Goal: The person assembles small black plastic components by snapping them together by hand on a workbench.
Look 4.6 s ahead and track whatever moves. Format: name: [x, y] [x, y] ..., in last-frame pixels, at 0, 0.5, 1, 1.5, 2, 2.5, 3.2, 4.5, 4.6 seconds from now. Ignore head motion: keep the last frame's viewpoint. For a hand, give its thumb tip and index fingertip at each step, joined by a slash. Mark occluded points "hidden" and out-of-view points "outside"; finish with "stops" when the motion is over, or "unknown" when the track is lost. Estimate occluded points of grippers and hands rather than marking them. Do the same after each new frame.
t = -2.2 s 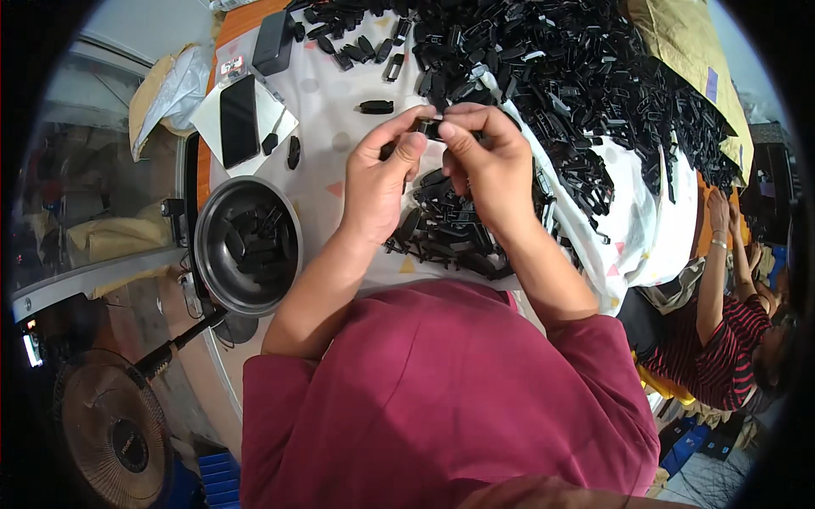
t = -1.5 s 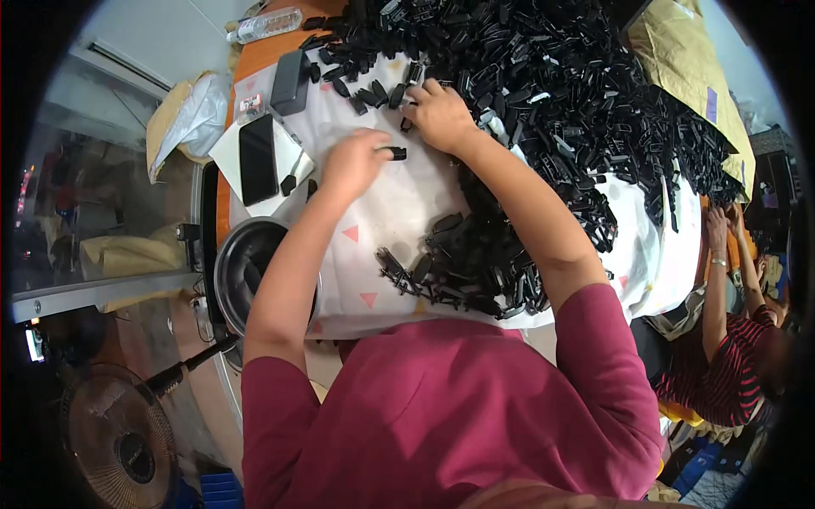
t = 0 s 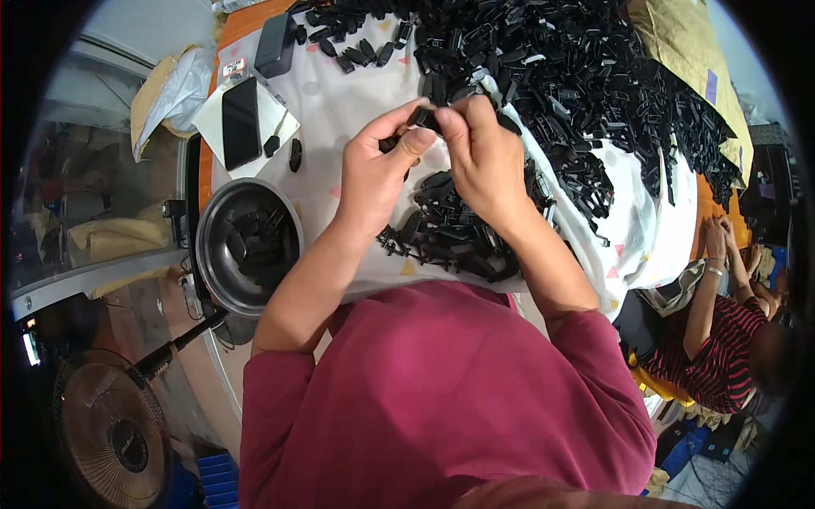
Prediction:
black plastic clip: [388, 144] [253, 214] hidden hidden hidden hidden hidden hidden hidden
black plastic clip shell: [423, 120] [261, 196] hidden hidden hidden hidden hidden hidden hidden
black plastic clip shell: hidden hidden hidden [430, 79] [436, 93] [449, 104] [456, 127] [465, 150] [463, 150]
black plastic clip frame: hidden hidden hidden [449, 65] [462, 87] [478, 106] [488, 131] [488, 155] [487, 155]
left hand: [430, 129]/[425, 108] [279, 194]/[270, 183] [366, 73]/[355, 66] [433, 88]/[430, 78] [438, 109]/[436, 81] [447, 120]/[444, 86] [452, 146]/[454, 112] [460, 168]/[472, 130] [458, 168]/[469, 132]
right hand: [442, 115]/[457, 119] [396, 99]/[400, 90] [421, 64]/[423, 59] [467, 79]/[464, 64] [469, 116]/[475, 82] [482, 119]/[490, 104] [491, 152]/[494, 121] [501, 176]/[510, 143] [498, 175]/[504, 143]

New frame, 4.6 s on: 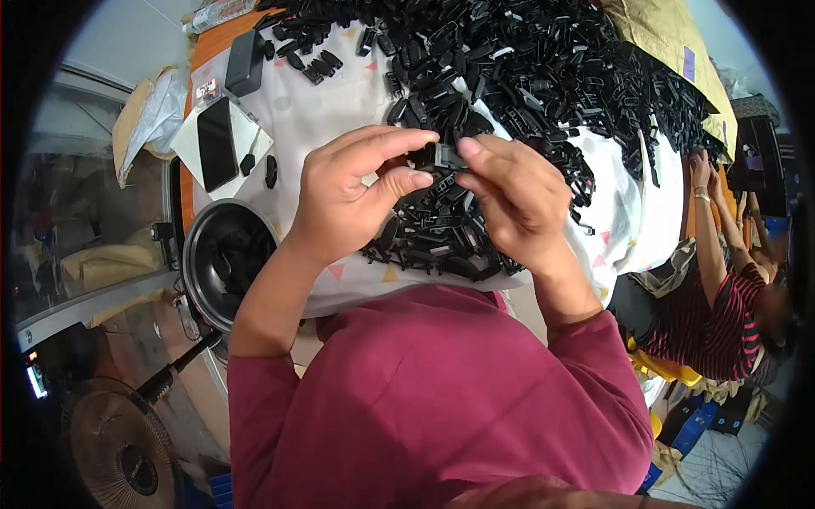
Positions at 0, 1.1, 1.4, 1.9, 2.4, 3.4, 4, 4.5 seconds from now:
black plastic clip shell: [425, 155] [339, 123] [323, 118] [340, 137] [377, 146] hidden [375, 161] [369, 176]
black plastic clip shell: hidden [371, 91] [358, 104] [381, 116] [410, 119] hidden [365, 113] [364, 122]
black plastic clip frame: hidden hidden [400, 32] [410, 113] [422, 123] hidden hidden hidden
black plastic clip shell: hidden hidden hidden hidden hidden [389, 107] [408, 92] [411, 110]
black plastic clip frame: hidden hidden hidden hidden hidden [424, 27] [441, 94] [431, 120]
left hand: [422, 174]/[429, 136] [378, 97]/[368, 85] [359, 110]/[354, 88] [387, 132]/[378, 102] [412, 135]/[404, 107] [383, 109]/[377, 97] [414, 104]/[395, 79] [416, 127]/[409, 96]
right hand: [465, 176]/[465, 144] [383, 71]/[400, 63] [374, 43]/[384, 29] [429, 126]/[414, 90] [434, 144]/[430, 107] [417, 43]/[423, 22] [438, 104]/[436, 71] [447, 135]/[436, 102]

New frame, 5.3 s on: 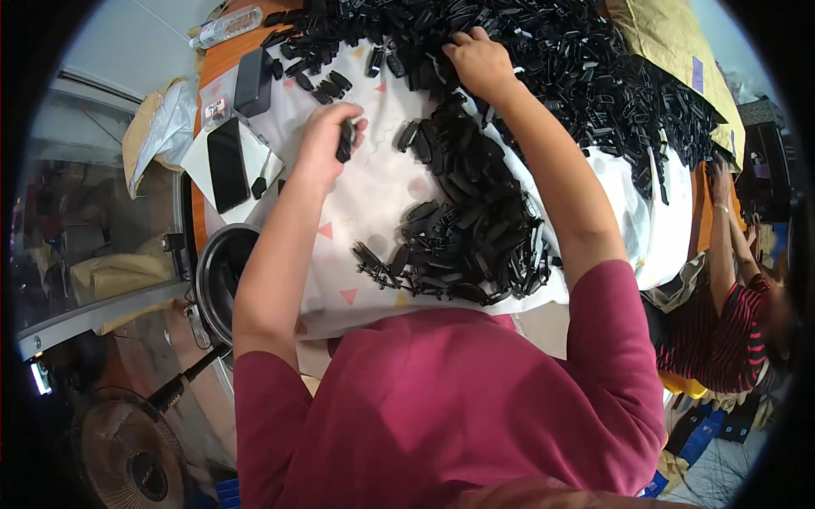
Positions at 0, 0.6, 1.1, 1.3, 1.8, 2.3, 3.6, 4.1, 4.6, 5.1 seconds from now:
black plastic clip shell: [345, 140] [353, 150] [365, 165] [369, 172] hidden hidden hidden hidden hidden hidden
black plastic clip shell: [406, 136] [405, 134] [403, 149] [415, 159] [423, 155] [237, 254] hidden hidden hidden hidden
black plastic clip frame: hidden [450, 73] [443, 139] [448, 162] [435, 157] hidden hidden hidden hidden hidden
black plastic clip shell: hidden hidden hidden hidden hidden hidden [388, 144] [405, 146] [409, 164] [433, 166]
black plastic clip frame: hidden hidden hidden hidden hidden hidden [423, 103] [429, 143] [432, 167] hidden
left hand: [353, 103]/[355, 107] [404, 142]/[395, 132] [415, 169]/[404, 135] [417, 175]/[407, 144] [427, 155]/[432, 134] [253, 242]/[239, 231] [398, 155]/[392, 137] [409, 163]/[402, 128] [412, 184]/[410, 147] [409, 152]/[414, 139]
right hand: [457, 57]/[451, 52] [450, 91]/[454, 69] [442, 160]/[441, 121] [458, 170]/[449, 132] [449, 181]/[446, 142] [464, 110]/[454, 96] [428, 111]/[413, 99] [446, 137]/[438, 134] [435, 161]/[435, 165] [429, 185]/[425, 172]

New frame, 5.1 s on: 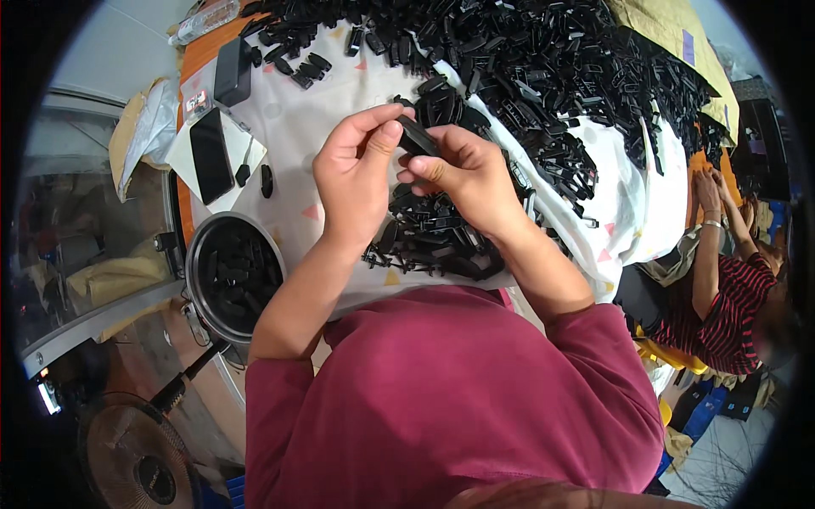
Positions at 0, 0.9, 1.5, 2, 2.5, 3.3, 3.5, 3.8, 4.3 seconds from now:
black plastic clip shell: [418, 137] [386, 143] [361, 148] [376, 152] [382, 205] hidden hidden hidden [336, 176]
black plastic clip shell: hidden [397, 111] [406, 126] [423, 135] [421, 155] hidden hidden hidden hidden
black plastic clip frame: hidden [457, 86] [437, 123] [436, 135] hidden hidden hidden hidden hidden
black plastic clip shell: hidden hidden hidden hidden hidden [416, 129] [373, 127] [345, 124] [345, 117]
left hand: [392, 124]/[397, 111] [404, 126]/[396, 92] [417, 146]/[413, 112] [441, 154]/[426, 107] [393, 145]/[409, 136] [420, 139]/[402, 130] [380, 135]/[374, 123] [349, 134]/[342, 113] [353, 127]/[353, 102]
right hand: [414, 157]/[410, 145] [459, 83]/[442, 69] [454, 112]/[453, 122] [446, 122]/[446, 120] [427, 177]/[418, 151] [457, 101]/[450, 90] [480, 81]/[475, 69] [469, 74]/[464, 55] [496, 95]/[487, 82]

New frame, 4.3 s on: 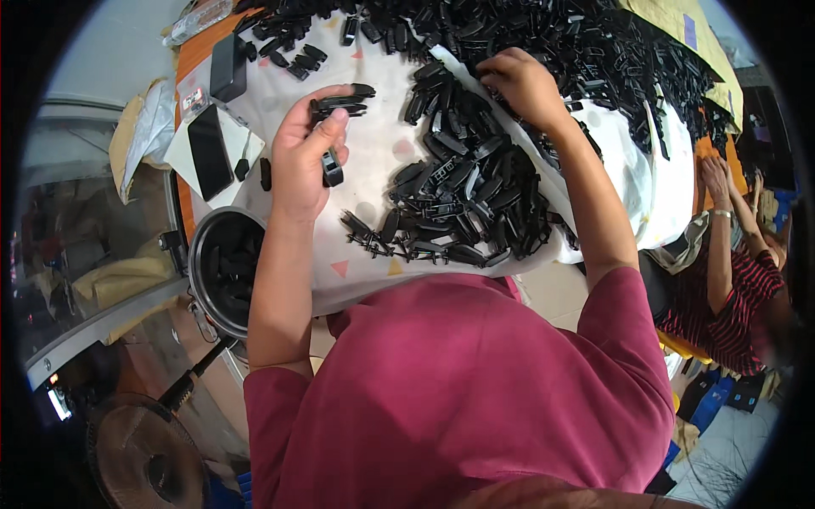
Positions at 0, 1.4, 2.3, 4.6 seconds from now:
black plastic clip shell: [337, 107] [412, 118] [312, 176] [348, 234]
left hand: [346, 116]/[345, 91] [425, 138]/[408, 106] [305, 129]/[322, 141] [347, 183]/[357, 162]
right hand: [494, 79]/[484, 66] [454, 124]/[446, 97] [426, 181]/[413, 159] [392, 185]/[384, 169]

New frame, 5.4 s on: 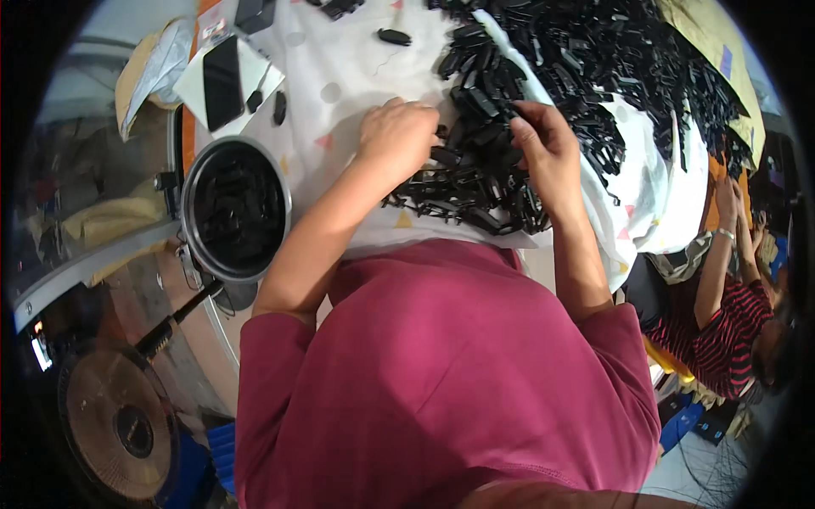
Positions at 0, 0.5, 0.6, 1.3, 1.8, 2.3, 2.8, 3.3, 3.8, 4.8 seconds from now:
black plastic clip shell: [439, 131] [451, 109] [447, 108] [386, 110] [404, 125] [407, 118] [427, 126] [398, 141] hidden hidden
black plastic clip frame: [525, 117] [485, 116] [474, 119] hidden hidden hidden hidden hidden hidden hidden
black plastic clip shell: hidden hidden hidden hidden [445, 123] [456, 106] [467, 106] [427, 117] [417, 114] [396, 108]
black plastic clip frame: hidden hidden hidden hidden [511, 102] [504, 108] [479, 114] hidden hidden hidden
black plastic clip shell: hidden hidden hidden hidden hidden hidden hidden [410, 174] [412, 170] [433, 90]
black plastic clip frame: hidden hidden hidden hidden hidden hidden hidden hidden [540, 44] [473, 64]
left hand: [432, 132]/[423, 124] [450, 124]/[450, 92] [448, 123]/[449, 92] [404, 92]/[408, 85] [441, 136]/[439, 123] [459, 123]/[453, 92] [473, 128]/[472, 99] [406, 99]/[422, 100] [412, 184]/[396, 171] [438, 112]/[437, 78]
right hand: [510, 122]/[510, 106] [499, 131]/[494, 99] [493, 137]/[486, 104] [548, 55]/[561, 44] [515, 101]/[517, 65] [504, 130]/[503, 96] [497, 131]/[493, 101] [483, 96]/[484, 91] [540, 52]/[547, 46] [481, 82]/[479, 47]

